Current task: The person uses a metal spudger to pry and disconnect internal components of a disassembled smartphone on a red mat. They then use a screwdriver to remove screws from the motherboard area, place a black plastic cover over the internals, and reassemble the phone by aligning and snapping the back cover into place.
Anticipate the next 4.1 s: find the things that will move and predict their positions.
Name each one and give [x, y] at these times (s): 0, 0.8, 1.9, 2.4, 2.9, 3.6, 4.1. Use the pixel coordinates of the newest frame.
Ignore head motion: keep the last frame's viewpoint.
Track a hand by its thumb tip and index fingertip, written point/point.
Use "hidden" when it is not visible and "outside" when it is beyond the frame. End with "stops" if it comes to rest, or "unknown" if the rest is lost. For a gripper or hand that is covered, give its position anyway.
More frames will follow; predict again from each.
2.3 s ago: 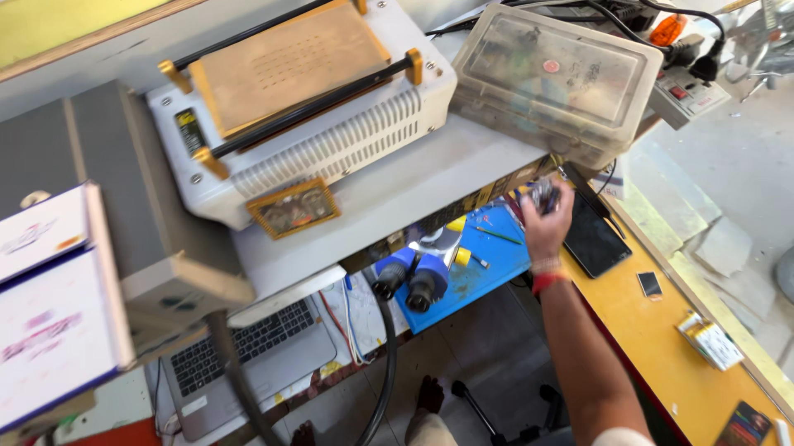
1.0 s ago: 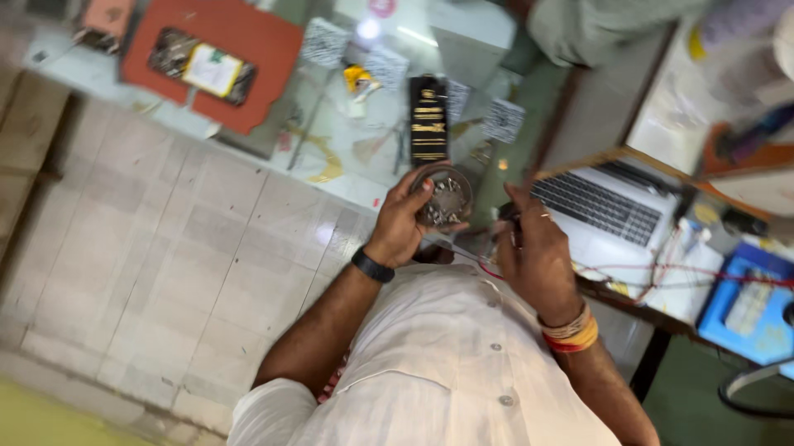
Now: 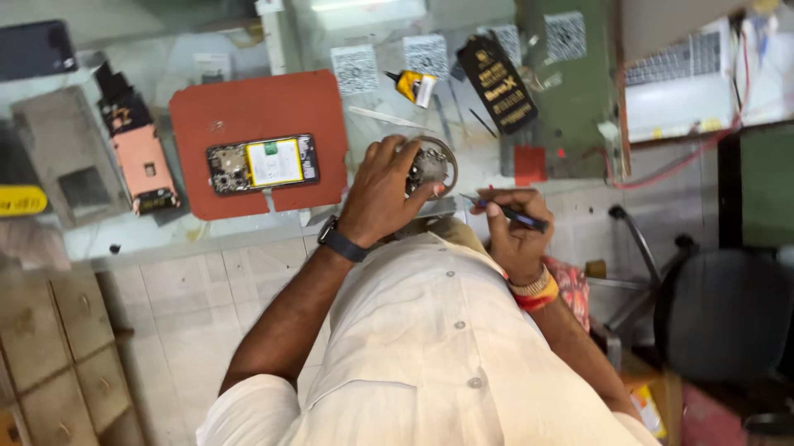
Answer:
round metal dish of screws: [429, 167] [453, 158] [455, 156] [457, 156] [457, 156] [472, 140] [457, 143]
black and blue precision screwdriver: [511, 214] [510, 187] [504, 190] [513, 190] [513, 183] [551, 171] [510, 165]
left hand: [435, 187]/[418, 140] [449, 184]/[457, 132] [451, 182]/[461, 135] [456, 182]/[463, 134] [458, 182]/[464, 134] [478, 168]/[480, 114] [431, 175]/[423, 171]
right hand: [489, 203]/[494, 196] [481, 164]/[483, 164] [481, 167]/[482, 170] [488, 163]/[486, 169] [487, 159]/[485, 164] [534, 144]/[536, 143] [478, 156]/[476, 159]

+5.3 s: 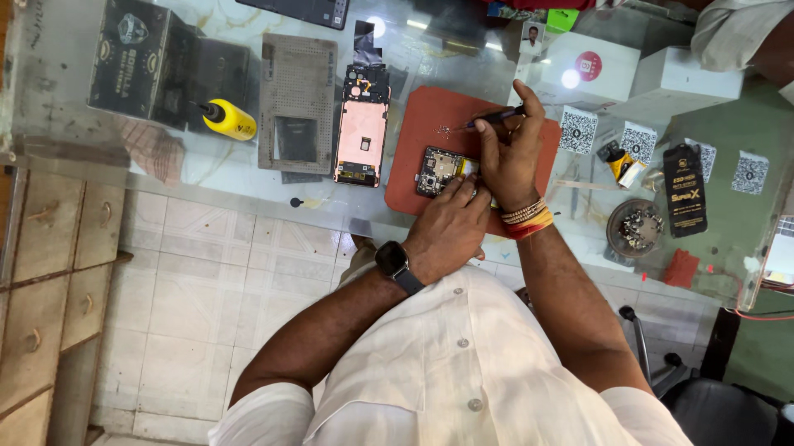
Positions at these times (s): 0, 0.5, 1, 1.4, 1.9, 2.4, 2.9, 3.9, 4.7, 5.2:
black and blue precision screwdriver: [494, 118] [494, 119] [575, 184] [566, 182] [562, 182] [563, 181] [547, 172] [546, 167] [550, 164] [579, 153]
left hand: [480, 259]/[482, 197] [477, 256]/[481, 198] [481, 255]/[494, 193] [496, 252]/[510, 189] [500, 251]/[508, 190] [500, 252]/[508, 189] [498, 250]/[511, 186] [493, 249]/[505, 185] [498, 243]/[506, 188] [483, 235]/[486, 189]
right hand: [480, 118]/[520, 76] [480, 121]/[518, 82] [559, 182]/[618, 161] [550, 182]/[604, 163] [546, 182]/[598, 165] [545, 182]/[597, 162] [534, 172]/[555, 142] [551, 162]/[570, 128] [554, 159]/[570, 131] [560, 158]/[609, 126]

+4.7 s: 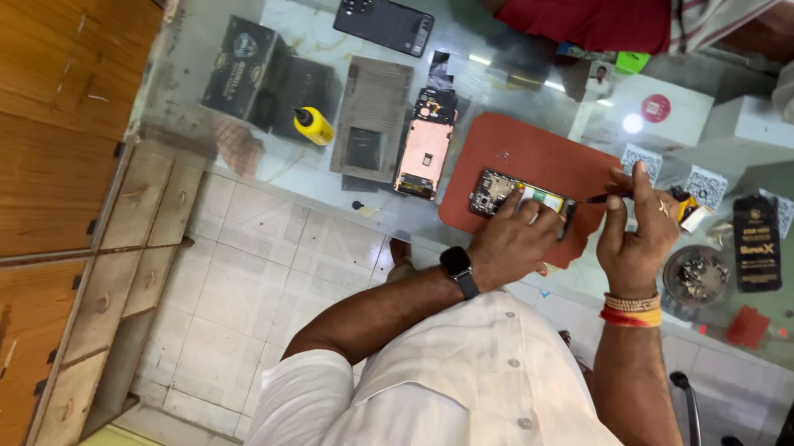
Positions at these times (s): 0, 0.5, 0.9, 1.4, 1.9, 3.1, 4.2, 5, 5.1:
black and blue precision screwdriver: [608, 198] [640, 190] [522, 163] hidden hidden [589, 175] [527, 212] [531, 218] [531, 220]
black plastic motherboard cover: [437, 99] [437, 99] [437, 99] [438, 102] [450, 197] [548, 182] [567, 165] stops
left hand: [544, 272]/[558, 218] [530, 261]/[539, 215] [375, 205]/[378, 194] [361, 225]/[354, 218] [404, 182]/[435, 189] [458, 267]/[453, 249] [512, 254]/[515, 238] stops
right hand: [612, 194]/[632, 167] [619, 193]/[674, 165] [510, 160]/[516, 147] [444, 124]/[463, 90] [473, 199]/[468, 183] [564, 181]/[578, 175] [539, 207]/[518, 188] stops

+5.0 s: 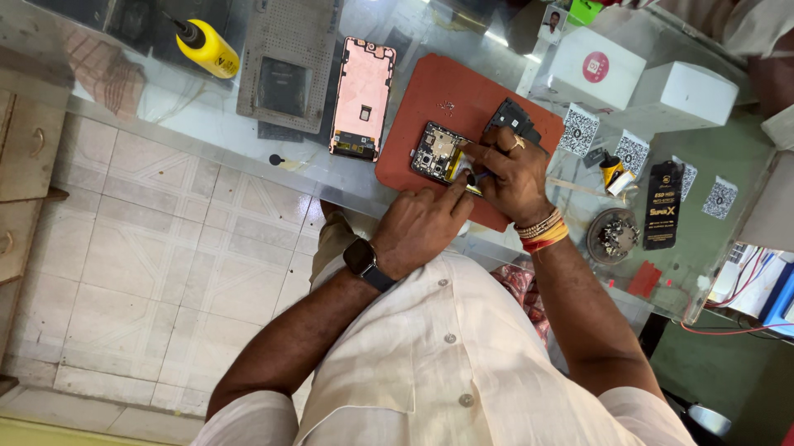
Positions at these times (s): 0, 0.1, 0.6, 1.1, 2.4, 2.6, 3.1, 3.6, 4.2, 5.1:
black and blue precision screwdriver: [471, 178] [471, 181] [473, 185] [474, 188] [552, 123] [500, 131] [481, 125] [479, 126] [478, 128] [470, 131]
black plastic motherboard cover: [510, 124] [511, 125] [511, 125] [511, 125] [499, 130] [456, 147] [439, 145] stops
left hand: [451, 214]/[456, 197] [451, 215]/[457, 196] [451, 213]/[455, 201] [451, 213]/[456, 198] [408, 232]/[402, 210] [397, 230]/[390, 209] [411, 225]/[407, 201] [413, 215]/[416, 189] [415, 211]/[422, 191] [423, 209]/[429, 183]
right hand: [478, 165]/[464, 146] [476, 168]/[463, 146] [469, 173]/[458, 153] [476, 176]/[457, 157] [507, 136]/[523, 121] [472, 145]/[479, 133] [454, 140]/[465, 130] [454, 142]/[464, 131] [454, 144]/[462, 135] [444, 154]/[460, 130]

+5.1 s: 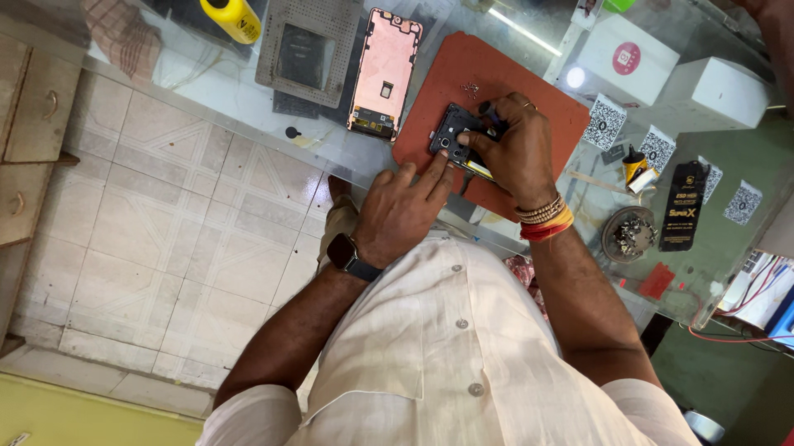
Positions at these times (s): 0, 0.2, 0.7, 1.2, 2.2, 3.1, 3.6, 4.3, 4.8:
black and blue precision screwdriver: [491, 116] [489, 119] [489, 103] [494, 101] [504, 103] [483, 109] [490, 98] [483, 103] [480, 108]
left hand: [437, 194]/[445, 168] [436, 193]/[447, 167] [449, 188]/[455, 162] [451, 190]/[456, 164] [457, 220]/[454, 146] stops
right hand: [462, 139]/[480, 115] [461, 140]/[481, 114] [466, 120]/[487, 116] [465, 119]/[484, 119] [480, 114]/[486, 115] [468, 120]/[478, 113] [472, 119]/[472, 114] [472, 125]/[472, 116] [472, 128]/[473, 120]

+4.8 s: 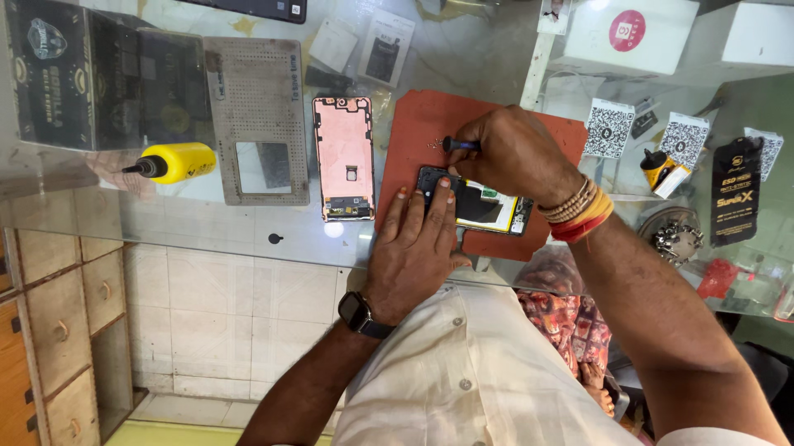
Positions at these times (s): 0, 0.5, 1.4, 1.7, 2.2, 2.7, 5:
black and blue precision screwdriver: [462, 145] [462, 139] [459, 139] [453, 146] [485, 216] [520, 194] [560, 211]
black plastic motherboard cover: [439, 187] [440, 187] [439, 187] [438, 186] [438, 191] [440, 184] [422, 180]
left hand: [468, 261]/[448, 196] [469, 262]/[448, 200] [469, 257]/[450, 192] [473, 258]/[449, 186] [434, 213]/[440, 175] [452, 224]/[453, 185] [472, 248]/[478, 198]
right hand: [458, 169]/[458, 159] [459, 169]/[456, 160] [459, 167]/[455, 160] [457, 167]/[454, 158] [486, 216]/[478, 190] [500, 208]/[500, 195] unknown

